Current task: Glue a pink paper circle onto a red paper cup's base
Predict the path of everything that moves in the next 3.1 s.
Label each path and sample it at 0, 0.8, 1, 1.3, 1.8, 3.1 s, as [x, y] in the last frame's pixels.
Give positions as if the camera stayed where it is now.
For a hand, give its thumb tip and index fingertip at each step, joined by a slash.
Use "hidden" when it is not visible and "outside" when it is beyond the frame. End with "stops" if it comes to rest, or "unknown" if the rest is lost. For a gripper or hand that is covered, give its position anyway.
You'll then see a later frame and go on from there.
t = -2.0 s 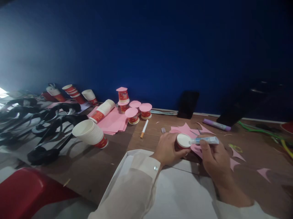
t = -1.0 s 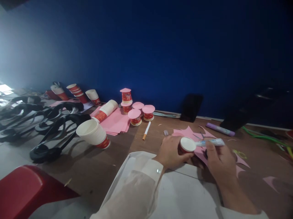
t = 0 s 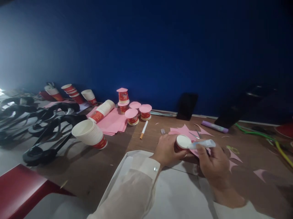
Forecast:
pale blue glue tube: [204, 144] [208, 142] [204, 141] [208, 139] [203, 137] [201, 138]
right hand: [199, 143]/[197, 143] [202, 141]/[201, 142] [200, 140]/[199, 139] [203, 138]/[200, 134] [202, 137]/[200, 130] [201, 137]/[200, 128]

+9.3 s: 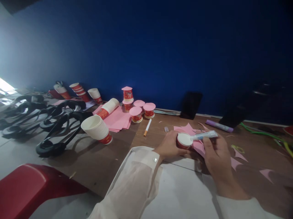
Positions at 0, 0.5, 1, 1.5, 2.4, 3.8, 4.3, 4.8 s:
pale blue glue tube: [205, 135] [205, 137] [207, 137] [207, 139] [207, 144] [209, 137] [205, 139] [204, 139]
left hand: [191, 154]/[186, 137] [189, 151]/[185, 135] [190, 152]/[184, 132] [190, 149]/[184, 133] [190, 148]/[184, 133] [190, 150]/[188, 136] [192, 149]/[188, 134] [190, 148]/[187, 139]

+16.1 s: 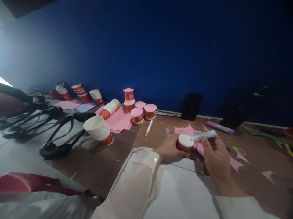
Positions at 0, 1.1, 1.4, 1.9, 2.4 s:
pale blue glue tube: [205, 135] [211, 136] [206, 136] stops

